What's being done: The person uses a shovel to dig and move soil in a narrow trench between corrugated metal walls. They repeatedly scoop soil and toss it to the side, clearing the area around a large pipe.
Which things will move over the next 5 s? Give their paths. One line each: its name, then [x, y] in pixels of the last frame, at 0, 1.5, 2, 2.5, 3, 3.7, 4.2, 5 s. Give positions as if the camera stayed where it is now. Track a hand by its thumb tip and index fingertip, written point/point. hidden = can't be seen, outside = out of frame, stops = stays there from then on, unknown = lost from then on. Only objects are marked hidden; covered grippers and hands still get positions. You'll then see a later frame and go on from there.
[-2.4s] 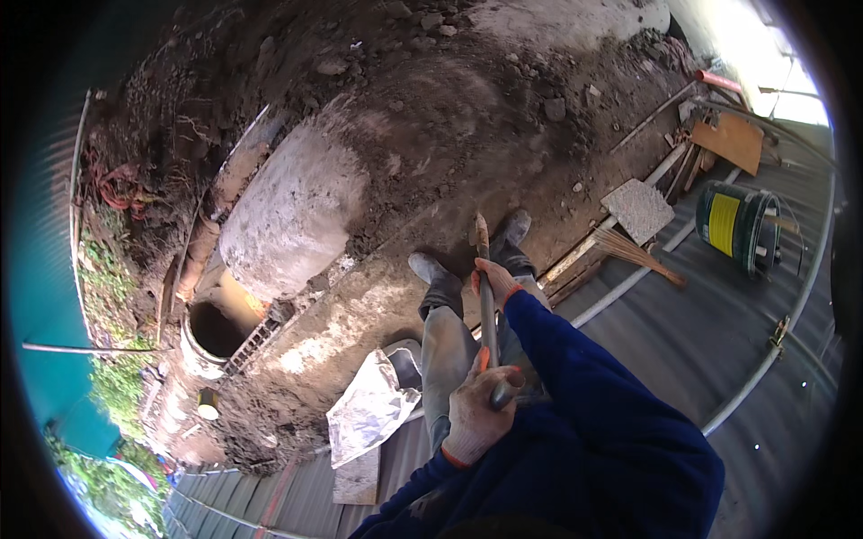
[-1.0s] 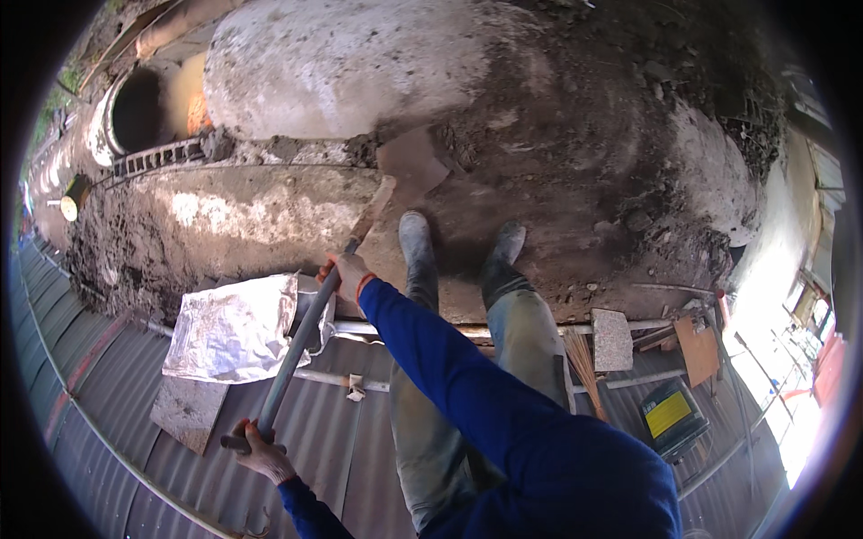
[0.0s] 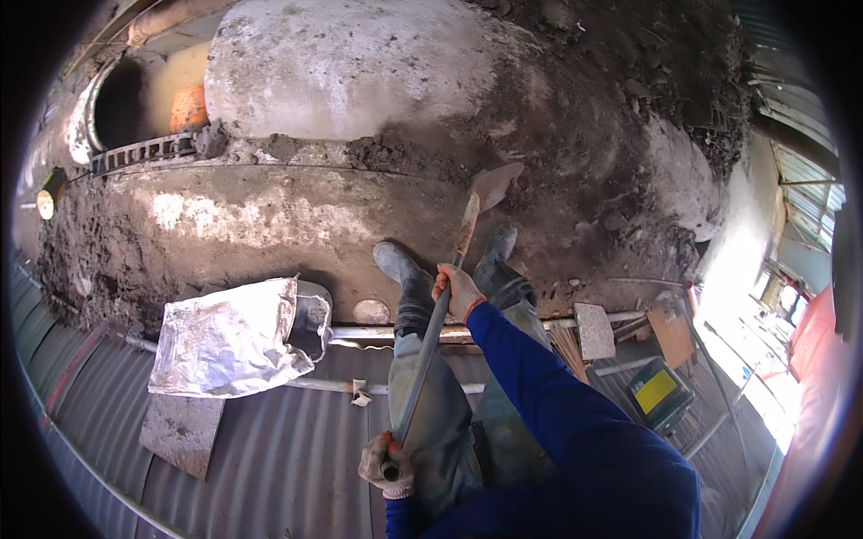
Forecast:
metal shovel with T-handle: [449, 286] [566, 250] [595, 247] [554, 251] [505, 288] [568, 286] [621, 254] [501, 304]
left hand: [390, 440]/[384, 437] [500, 290]/[496, 292] [492, 326]/[497, 324] [394, 339]/[389, 336] [449, 406]/[428, 404] [513, 356]/[507, 356] [526, 335]/[533, 336] [445, 415]/[423, 412]
right hand: [441, 264]/[444, 273] [557, 232]/[556, 237] [600, 221]/[599, 222] [544, 237]/[539, 244] [482, 273]/[484, 280] [561, 261]/[562, 264] [624, 224]/[625, 230] [480, 292]/[478, 294]

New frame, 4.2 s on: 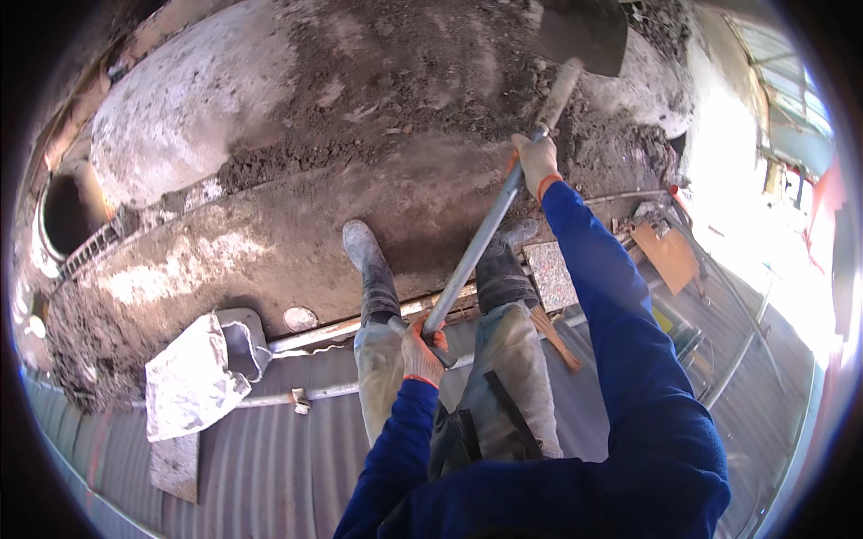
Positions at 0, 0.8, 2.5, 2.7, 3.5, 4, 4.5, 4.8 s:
metal shovel with T-handle: [516, 178] [375, 287] [402, 250] [361, 273] [499, 204] [479, 198] [451, 132] [386, 227]
left hand: [414, 315]/[424, 314] [254, 433]/[245, 430] [286, 415]/[285, 410] [260, 458]/[260, 454] [412, 303]/[410, 305] [380, 276]/[376, 279] [328, 300]/[340, 297] [288, 416]/[293, 416]
right hand: [515, 137]/[520, 143] [356, 277]/[354, 281] [389, 239]/[385, 246] [341, 281]/[336, 282] [483, 194]/[486, 198] [488, 178]/[491, 178] [436, 124]/[436, 133] [359, 238]/[362, 246]

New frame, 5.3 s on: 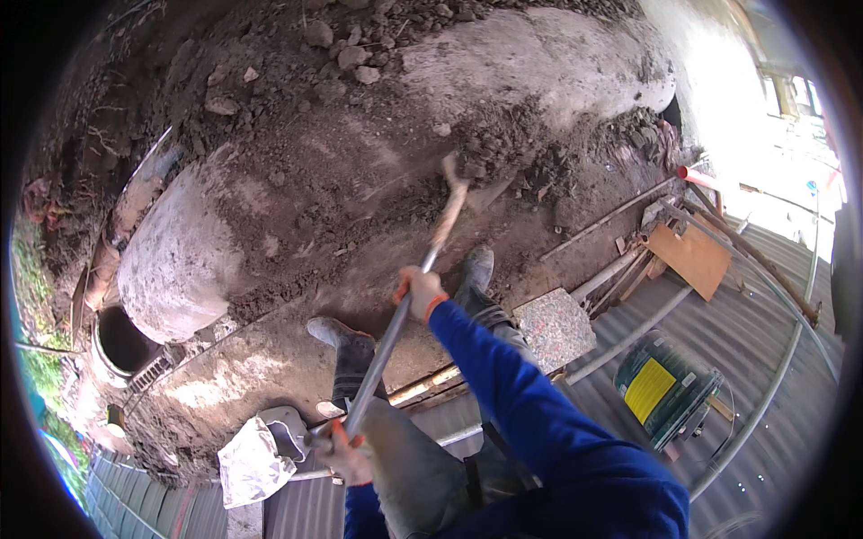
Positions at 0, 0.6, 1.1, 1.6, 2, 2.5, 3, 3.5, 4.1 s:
metal shovel with T-handle: [419, 276] [408, 283] [318, 296] [470, 281] [335, 344] [411, 283] [439, 284] [499, 318] [494, 321]
left hand: [334, 428]/[333, 426] [340, 465]/[341, 461] [253, 482]/[264, 483] [404, 437]/[395, 429] [262, 478]/[267, 477] [276, 414]/[280, 416] [338, 431]/[333, 431] [443, 498]/[455, 481] [465, 324]/[436, 292]
right hand: [405, 272]/[404, 278] [385, 284]/[389, 294] [301, 297]/[302, 307] [468, 241]/[473, 253] [319, 345]/[318, 354] [376, 293]/[374, 297] [417, 281]/[417, 287] [469, 345]/[459, 345] [448, 380]/[443, 379]

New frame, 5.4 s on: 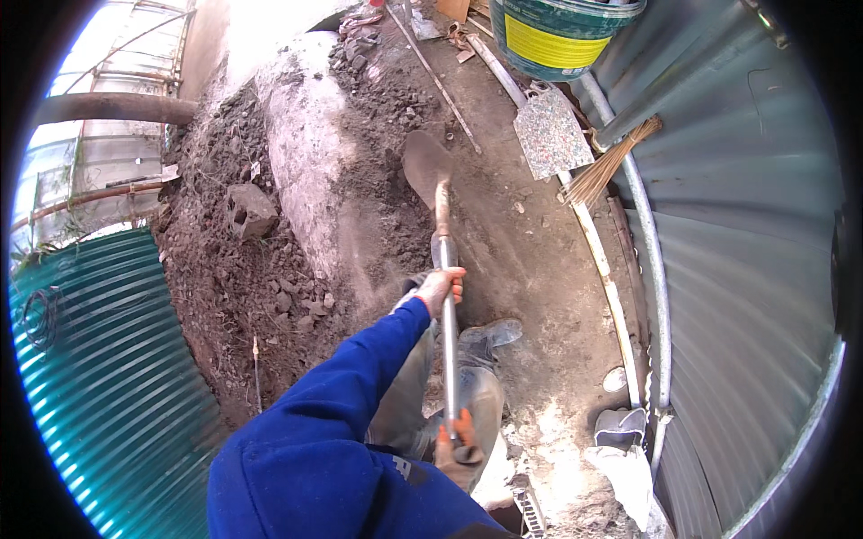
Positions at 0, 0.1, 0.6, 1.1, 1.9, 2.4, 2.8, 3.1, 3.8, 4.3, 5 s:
metal shovel with T-handle: [446, 269] [472, 279] [494, 290] [515, 258] [506, 294] [466, 217] [444, 235] [429, 213] [322, 337] [498, 283] [466, 181]
left hand: [463, 270]/[457, 276] [488, 287]/[485, 291] [512, 313]/[508, 316] [530, 253]/[530, 269] [516, 286]/[514, 294] [478, 216]/[477, 220] [454, 227]/[451, 231] [438, 203]/[434, 210] [297, 312]/[297, 324] [512, 277]/[509, 284] [481, 175]/[478, 181]
right hand: [448, 435]/[458, 425] [488, 442]/[494, 435] [534, 448]/[519, 447] [625, 408]/[593, 367] [547, 443]/[541, 440] [565, 344]/[563, 350] [522, 354]/[516, 360] [535, 332]/[534, 339] [468, 363]/[473, 359] [544, 447]/[538, 452] [565, 278]/[563, 287]

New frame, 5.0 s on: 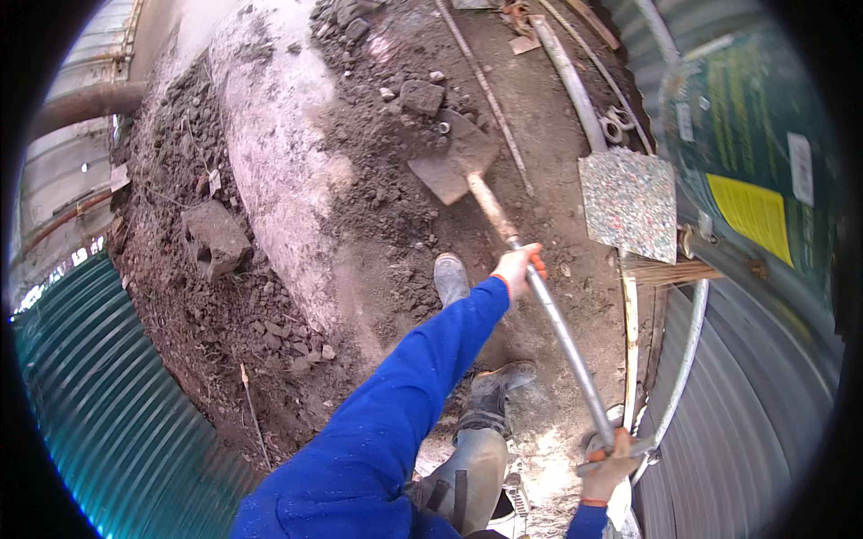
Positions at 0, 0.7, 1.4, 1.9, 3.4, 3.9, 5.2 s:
metal shovel with T-handle: [525, 264] [374, 445] [561, 358] [436, 200] outside outside outside
left hand: [537, 243]/[533, 252] [316, 381]/[320, 403] [574, 347]/[570, 355] [445, 176]/[439, 184] [531, 412]/[507, 415] outside unknown
right hand: [624, 432]/[619, 436] [525, 474]/[532, 470] [596, 529]/[579, 529] [547, 356]/[541, 359] outside outside outside

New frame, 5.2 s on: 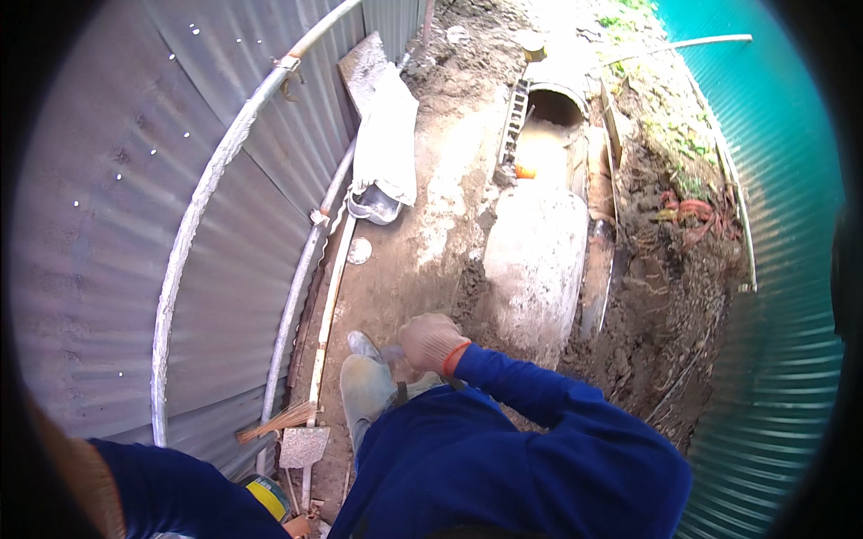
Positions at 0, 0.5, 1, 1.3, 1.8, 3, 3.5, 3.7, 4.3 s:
metal shovel with T-handle: [390, 354] [421, 332] [439, 366] [463, 385] [474, 395] [427, 440] [389, 488] [404, 492] [495, 500]
right hand: [420, 354]/[420, 348] [423, 364]/[426, 362] [402, 376]/[404, 373] [419, 384]/[422, 380] [435, 385]/[438, 382] [387, 446]/[398, 444] [363, 518]/[363, 517] [389, 527]/[387, 525] [489, 521]/[483, 522]

